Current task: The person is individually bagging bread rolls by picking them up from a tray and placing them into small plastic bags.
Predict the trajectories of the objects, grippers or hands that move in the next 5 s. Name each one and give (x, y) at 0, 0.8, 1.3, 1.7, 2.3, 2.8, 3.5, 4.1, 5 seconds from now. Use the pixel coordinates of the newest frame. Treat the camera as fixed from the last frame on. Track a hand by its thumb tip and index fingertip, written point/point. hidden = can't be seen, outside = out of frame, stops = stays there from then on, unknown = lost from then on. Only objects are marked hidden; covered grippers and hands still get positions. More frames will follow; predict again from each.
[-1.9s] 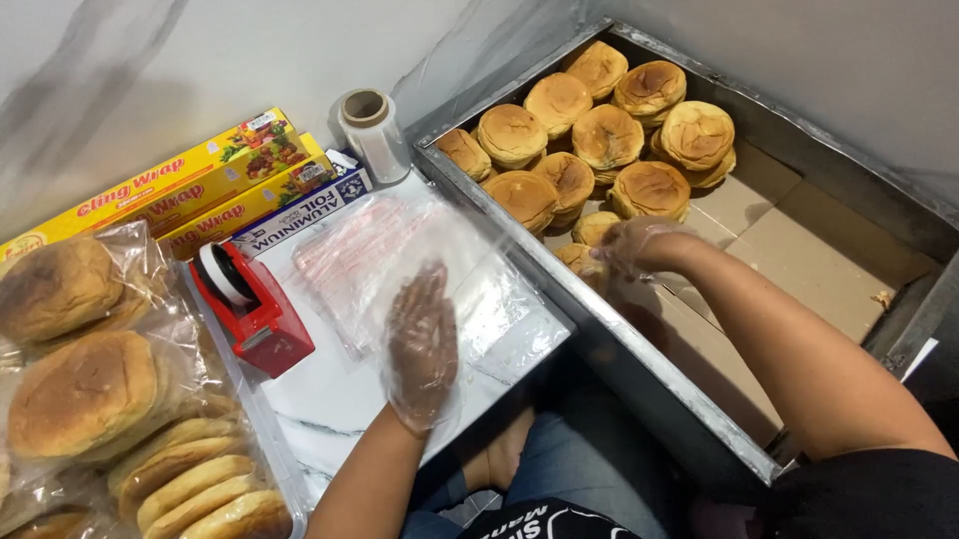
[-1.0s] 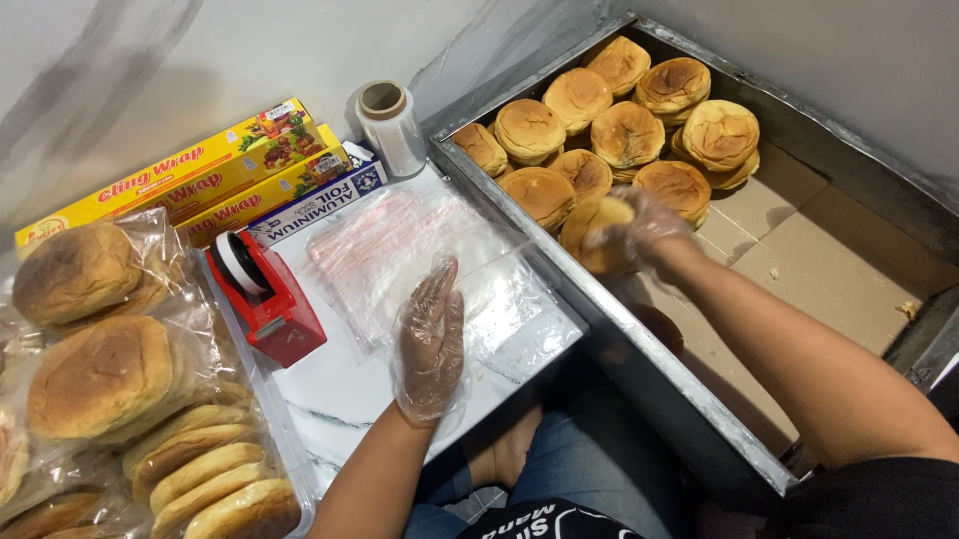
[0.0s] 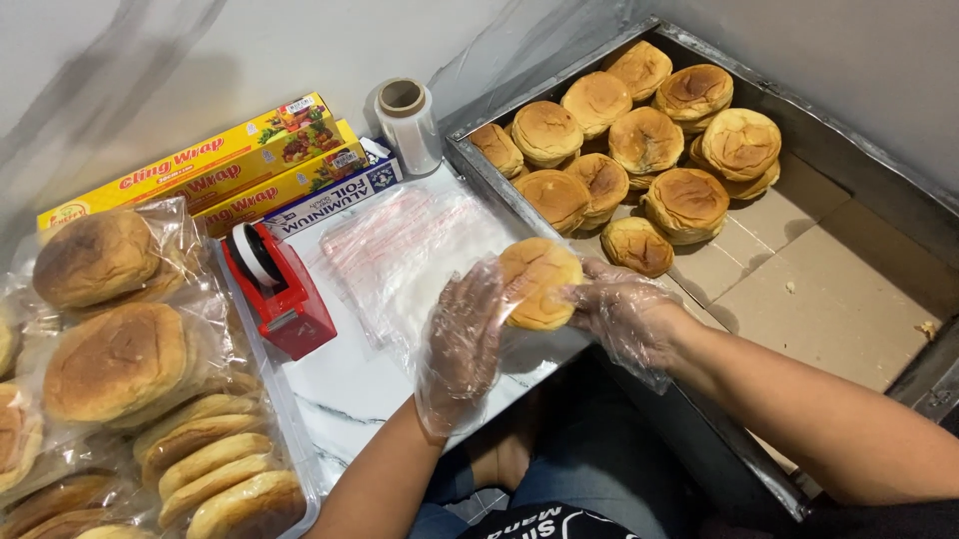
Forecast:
golden bread roll: (536, 283) (509, 278) (511, 279) (502, 296) (495, 307) (464, 278) (517, 327) (494, 324) (482, 348)
clear plastic bag: (487, 299) (489, 299) (513, 279) (509, 305) (507, 308) (484, 289) (508, 316) (493, 309) (481, 332)
left hand: (495, 320)/(506, 279) (531, 364)/(545, 318) (451, 319)/(397, 279) (455, 271)/(467, 254) (513, 309)/(504, 288) (477, 277)/(476, 260) (460, 287)/(467, 280) (426, 272)/(444, 283) (410, 303)/(399, 340)
right hand: (561, 292)/(552, 267) (559, 312)/(551, 302) (551, 283)/(534, 260) (552, 289)/(534, 249) (550, 307)/(548, 242) (534, 324)/(512, 268) (553, 296)/(523, 282) (543, 288)/(546, 302) (541, 319)/(546, 329)

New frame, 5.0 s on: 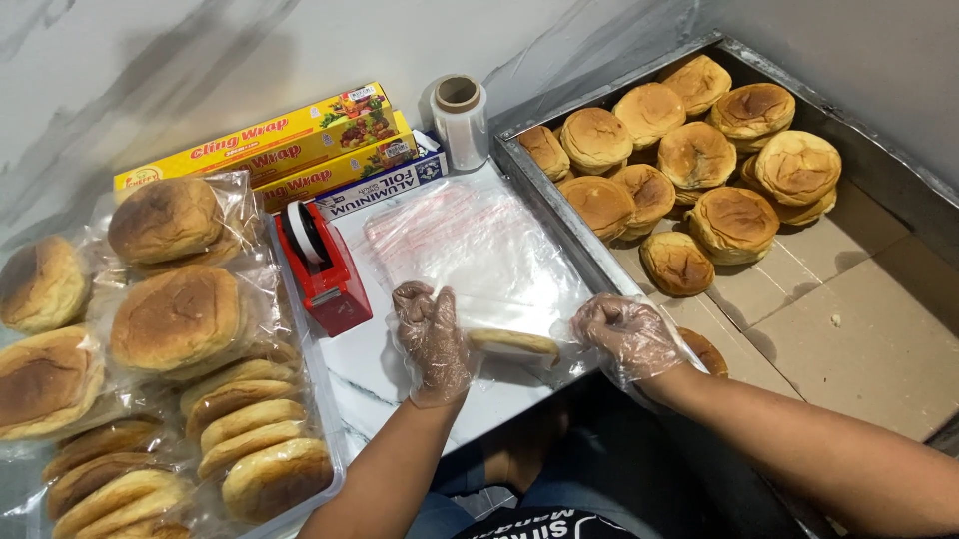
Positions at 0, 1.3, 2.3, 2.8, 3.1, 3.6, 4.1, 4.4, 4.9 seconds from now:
golden bread roll: (514, 344) (529, 315) (549, 353) (550, 350) (520, 316) (491, 299) (296, 487) outside (21, 376)
clear plastic bag: (514, 329) (524, 327) (552, 350) (555, 347) (523, 324) (499, 306) (313, 488) outside (32, 379)
left hand: (447, 294)/(433, 328) (537, 287)/(557, 267) (566, 337)/(561, 307) (563, 330)/(554, 300) (520, 289)/(506, 267) (470, 273)/(465, 264) (241, 478)/(283, 437) outside outside
right hand: (576, 322)/(579, 333) (552, 341)/(551, 275) (631, 260)/(623, 252) (620, 266)/(628, 252) (554, 360)/(561, 290) (559, 391)/(555, 331) (561, 359)/(547, 315) stops

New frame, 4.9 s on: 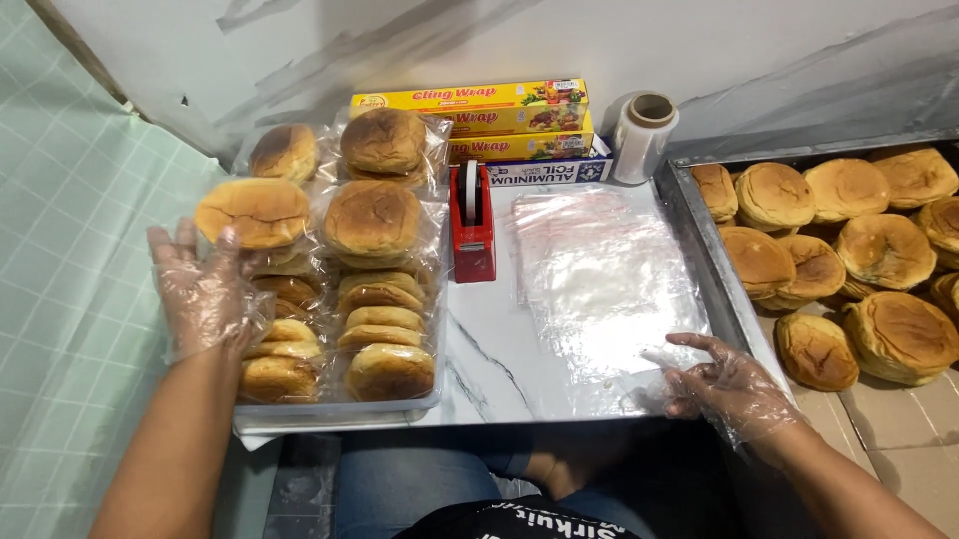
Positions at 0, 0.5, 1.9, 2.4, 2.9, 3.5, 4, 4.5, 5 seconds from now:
clear plastic bag: hidden hidden (623, 299) (620, 310) (653, 317) (652, 353) (653, 376) (686, 408) (649, 406)
left hand: (227, 231)/(150, 234) (207, 263)/(81, 303) (626, 332)/(618, 301) (621, 312)/(614, 306) (664, 370)/(666, 367) (642, 294)/(642, 290) (640, 299)/(636, 300) (640, 313)/(639, 316) (656, 337)/(656, 344)
right hand: (672, 378)/(667, 339) (674, 372)/(667, 341) (669, 375)/(662, 360) (671, 371)/(662, 355) (753, 296)/(691, 294) (689, 346)/(694, 339) (707, 338)/(702, 329) (737, 345)/(714, 339) (724, 458)/(682, 341)

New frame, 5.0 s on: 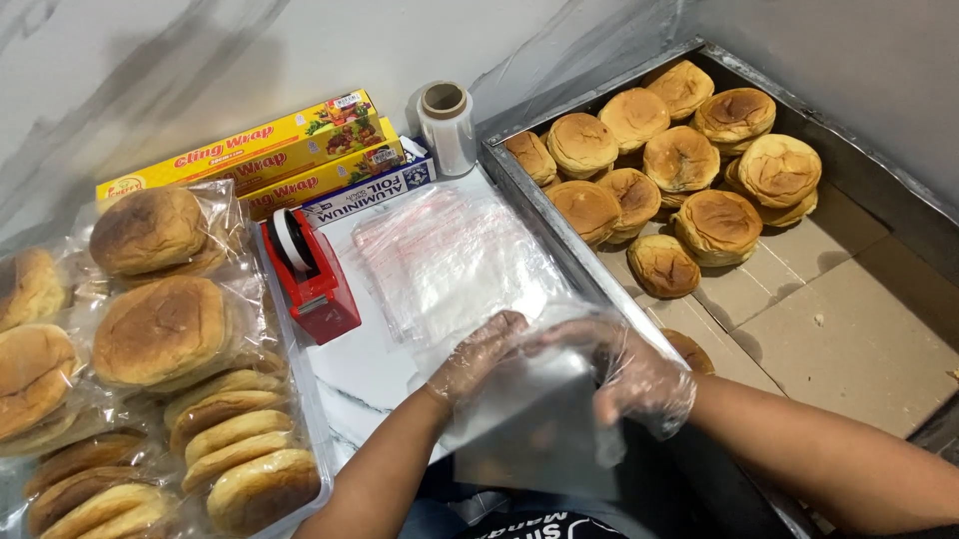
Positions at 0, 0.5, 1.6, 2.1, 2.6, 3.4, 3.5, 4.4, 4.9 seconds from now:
clear plastic bag: (536, 397) (570, 334) (549, 330) (577, 333) (553, 327) (519, 321) (517, 326) (506, 336) (502, 330)
left hand: (524, 324)/(528, 328) (436, 323)/(488, 267) (489, 289)/(497, 286) (498, 300)/(517, 301) (492, 320)/(433, 251) (564, 314)/(608, 314) (551, 328)/(582, 322) (545, 349)/(528, 317) (526, 334)/(529, 312)
right hand: (604, 428)/(536, 328) (584, 327)/(599, 309) (562, 312)/(543, 300) (581, 321)/(541, 272) (554, 349)/(531, 287) (531, 372)/(519, 338) (533, 387)/(521, 352) (535, 378)/(512, 352) (533, 379)/(511, 349)

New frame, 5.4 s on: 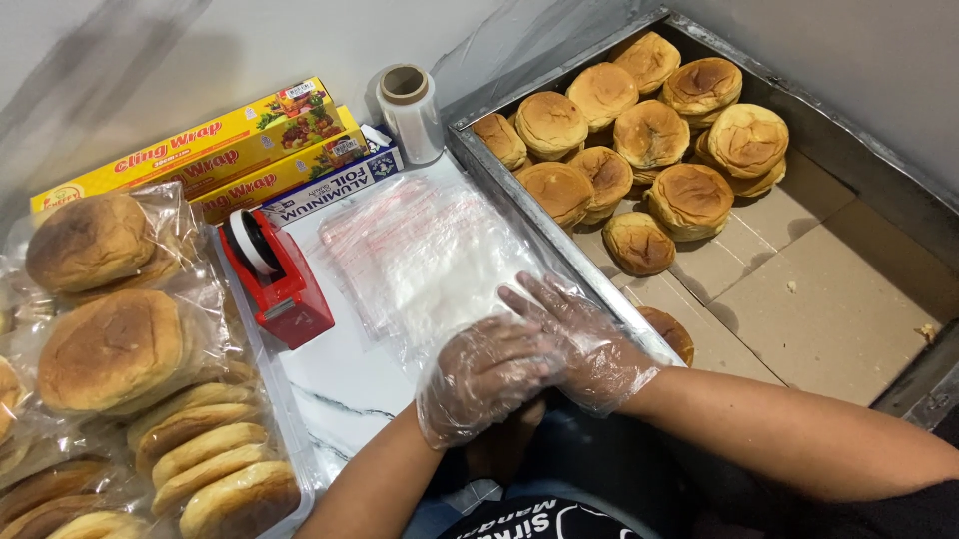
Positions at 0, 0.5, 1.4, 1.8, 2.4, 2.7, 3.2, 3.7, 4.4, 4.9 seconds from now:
golden bread roll: (746, 138) (746, 138) (746, 138) (756, 142) (759, 145) (724, 132) (548, 360) (521, 297) (488, 283) (490, 298)
clear plastic bag: (477, 317) (474, 306) (510, 298) (509, 295) (509, 297) (501, 293) (485, 310) (487, 302) (480, 307) (499, 306)
left hand: (534, 390)/(549, 364) (514, 359)/(519, 316) (477, 317)/(482, 281) (483, 317)/(490, 292) (487, 319)/(492, 290) (483, 316)/(486, 282) (460, 300)/(469, 265) (486, 328)/(496, 289) (546, 394)/(562, 341) (440, 288)/(447, 259)
right hand: (540, 396)/(502, 358) (511, 372)/(485, 332) (812, 162)/(818, 145) (766, 151)/(767, 150) (754, 143)/(771, 132) (730, 139)/(757, 127) (575, 325)/(553, 314) (552, 306)/(538, 270) (558, 294)/(522, 257) (526, 299)/(512, 270)

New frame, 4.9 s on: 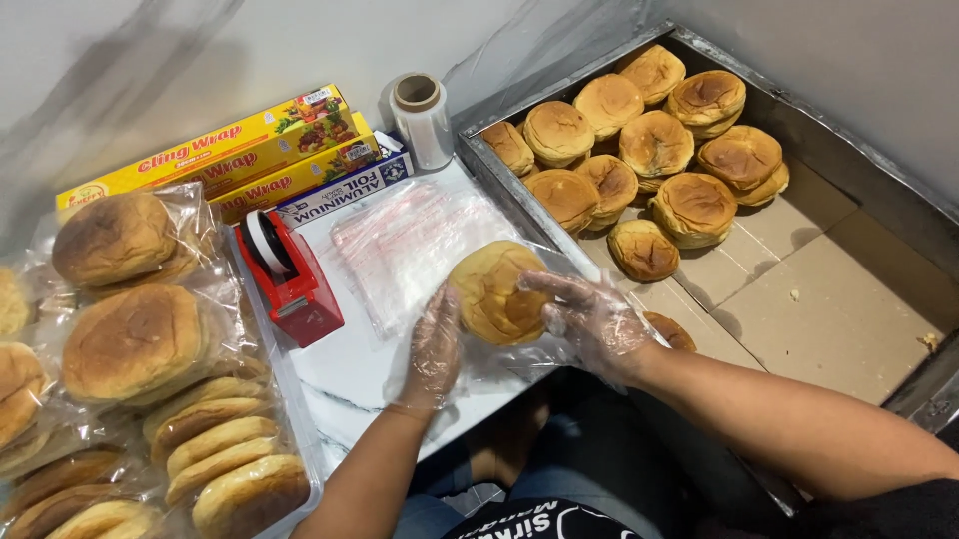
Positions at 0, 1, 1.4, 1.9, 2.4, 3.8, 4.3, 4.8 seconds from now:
golden bread roll: (501, 292) (480, 284) (516, 314) (504, 309) (502, 305) (504, 333) (483, 340) (505, 303)
clear plastic bag: (506, 304) (491, 303) (512, 313) (504, 305) (502, 302) (504, 320) (490, 337) (506, 319)
left hand: (450, 285)/(456, 258) (476, 292)/(448, 270) (453, 292)/(438, 274) (444, 282)/(452, 278) (443, 284)/(443, 276) (446, 317)/(435, 347) (448, 321)/(436, 350) (443, 295)/(381, 272)
right hand: (534, 296)/(519, 269) (524, 324)/(510, 277) (554, 277)/(533, 271) (562, 282)/(545, 276) (555, 274)/(554, 274) (559, 316)/(560, 271) (502, 383)/(483, 371) (529, 326)/(510, 315)

